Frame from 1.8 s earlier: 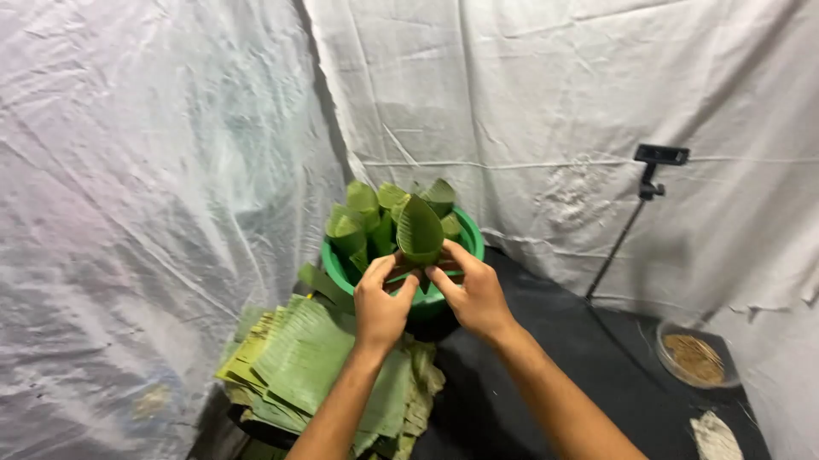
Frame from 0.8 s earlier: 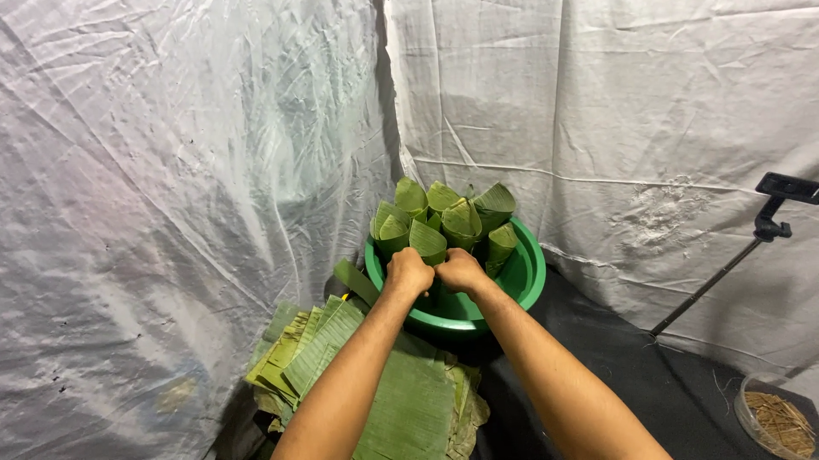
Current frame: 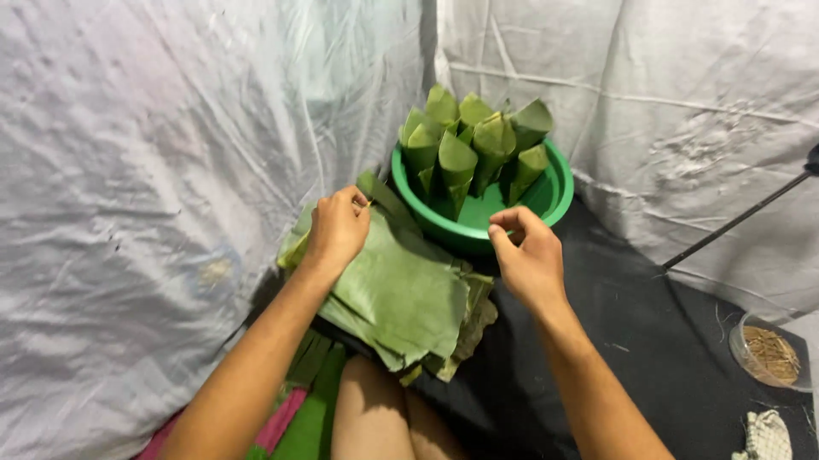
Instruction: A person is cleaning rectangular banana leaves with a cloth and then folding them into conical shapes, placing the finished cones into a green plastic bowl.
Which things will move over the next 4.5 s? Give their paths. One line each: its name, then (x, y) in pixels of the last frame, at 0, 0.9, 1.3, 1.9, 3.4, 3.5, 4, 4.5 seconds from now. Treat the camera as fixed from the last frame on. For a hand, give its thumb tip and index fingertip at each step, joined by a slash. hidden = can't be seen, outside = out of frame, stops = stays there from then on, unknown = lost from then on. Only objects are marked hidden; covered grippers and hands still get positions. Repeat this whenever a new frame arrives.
rectangular banana leaf strip: (399, 291) (408, 293) (526, 318) (665, 405) (667, 398) stops
white checkered cloth: (765, 437) (765, 437) (765, 437) (765, 437) (551, 319) (563, 325) (676, 382) (695, 357)
left hand: (360, 213)/(364, 210) (347, 251)/(350, 256) (433, 266)/(436, 267) (563, 329)/(559, 332) (547, 374)/(555, 346) stops
right hand: (496, 236)/(492, 227) (474, 289)/(474, 287) (585, 317)/(583, 310) (709, 420)/(704, 405) (563, 354)/(556, 325) (574, 362)/(568, 334) (681, 427)/(681, 390) (708, 409)/(701, 375)

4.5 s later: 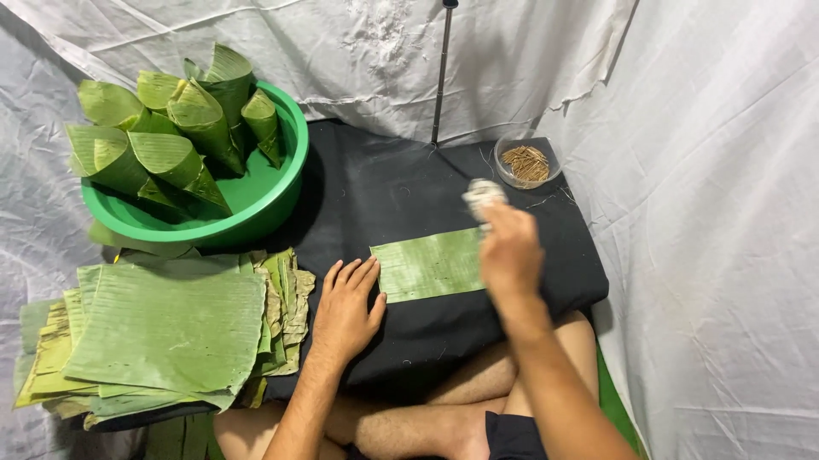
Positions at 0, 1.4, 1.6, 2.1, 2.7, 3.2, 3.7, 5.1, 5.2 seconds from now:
white checkered cloth: (484, 199) (524, 223) (501, 213) (388, 267) (485, 242) (528, 218) (387, 279) (415, 223) (383, 237)
right hand: (498, 237)/(483, 214) (532, 254)/(520, 229) (509, 255)/(489, 222) (402, 295)/(384, 273) (493, 273)/(480, 247) (526, 249)/(519, 220) (397, 310)/(378, 290) (428, 258)/(407, 236) (399, 271)/(378, 247)

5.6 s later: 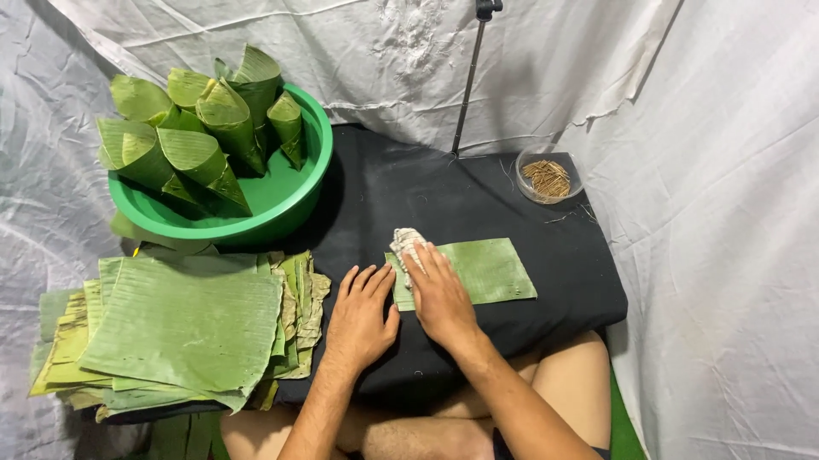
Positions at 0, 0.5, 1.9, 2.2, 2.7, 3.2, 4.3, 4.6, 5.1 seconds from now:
white checkered cloth: (407, 247) (475, 239) (461, 286) (500, 278) (538, 243) (401, 268) (565, 241) (560, 241) (584, 265)
left hand: (394, 308)/(393, 274) (393, 308)/(392, 273) (391, 308)/(386, 269) (392, 306)/(387, 267) (393, 308)/(390, 271) (393, 309)/(389, 273) (393, 305)/(391, 268) (391, 304)/(391, 270) (383, 262)/(383, 242)
right hand: (414, 282)/(404, 256) (474, 273)/(468, 247) (471, 322)/(452, 292) (506, 316)/(490, 286) (537, 278)/(530, 248) (419, 304)/(400, 279) (556, 276)/(549, 244) (552, 272)/(548, 248) (505, 243)/(505, 235)

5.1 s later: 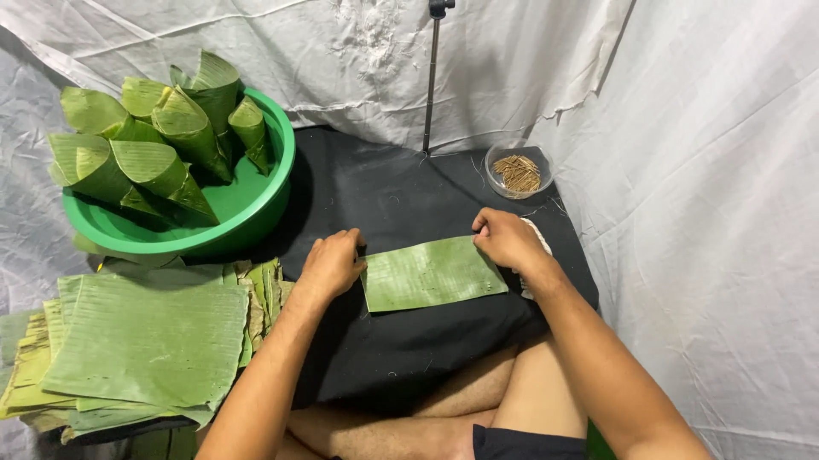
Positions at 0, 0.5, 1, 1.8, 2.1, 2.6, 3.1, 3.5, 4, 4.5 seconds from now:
rectangular banana leaf strip: (433, 273) (427, 221) (423, 251) stops
white checkered cloth: (536, 249) (536, 249) (536, 249) (527, 226) (381, 225) (381, 232) (454, 218) (445, 203) (362, 248) (429, 232)
left hand: (360, 269)/(359, 249) (351, 219)/(353, 217) (361, 284)/(362, 283) (362, 285)/(361, 265) (363, 286)/(360, 267) (362, 289)/(359, 268) (362, 289)/(360, 269) stops
right hand: (479, 243)/(478, 235) (485, 194)/(481, 189) (488, 267)/(484, 263) (528, 253)/(520, 236) (398, 257)/(380, 238) (403, 262)/(383, 243) (467, 248)/(453, 227) (462, 236)/(444, 213) (385, 276)/(365, 259) (449, 262)/(430, 242)

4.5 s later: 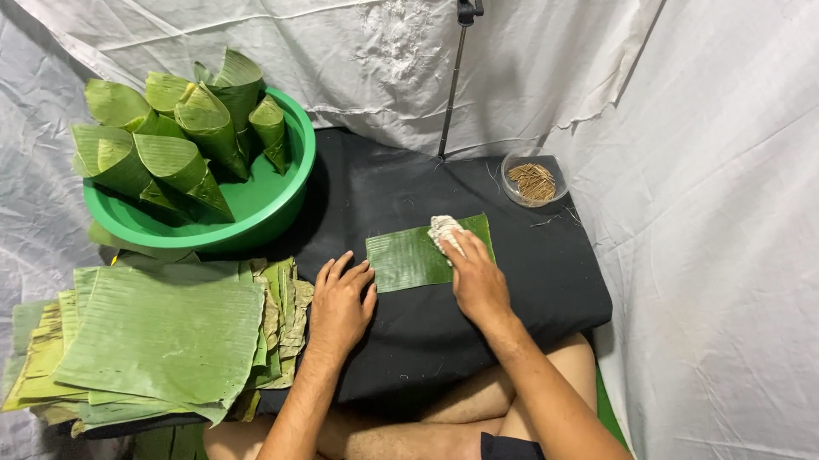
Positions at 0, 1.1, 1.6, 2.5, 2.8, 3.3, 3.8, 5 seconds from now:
white checkered cloth: (445, 233) (372, 253) (433, 240) (457, 220) (372, 256) (422, 250) (495, 240) (570, 262)
left hand: (373, 286)/(372, 272) (370, 303)/(373, 286) (369, 303)/(372, 286) (362, 263)/(366, 247) (364, 266)/(364, 248) (367, 264)/(368, 246) (369, 262)/(369, 244) (372, 248)/(371, 235)
right hand: (460, 263)/(442, 243) (391, 285)/(372, 266) (447, 273)/(430, 255) (468, 254)/(455, 235) (383, 291)/(369, 266) (437, 285)/(420, 262) (496, 274)/(485, 248) (482, 228)/(476, 216)

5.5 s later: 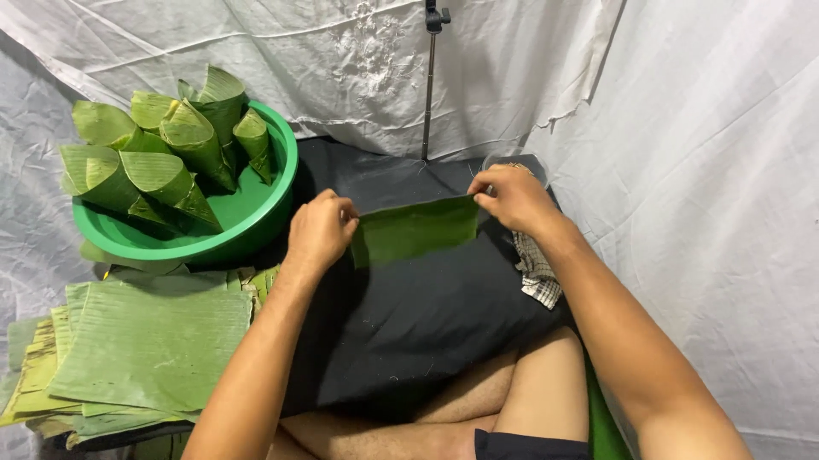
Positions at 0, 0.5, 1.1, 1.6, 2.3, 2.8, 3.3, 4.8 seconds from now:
rectangular banana leaf strip: (415, 230) (420, 258) (422, 262) (423, 276) (415, 293) (407, 301) (411, 291) (416, 282)
left hand: (351, 225)/(351, 224) (367, 296)/(365, 299) (343, 324)/(361, 306) (333, 300)/(357, 288) (386, 262)/(390, 249) (408, 265)/(406, 245) (405, 273)/(395, 241) (393, 260)/(401, 251)
right hand: (478, 201)/(475, 198) (493, 282)/(487, 278) (408, 225)/(396, 226) (373, 244)/(368, 244) (450, 238)/(447, 230) (436, 234)/(434, 226) (422, 250)/(427, 244) (438, 261)/(434, 250)

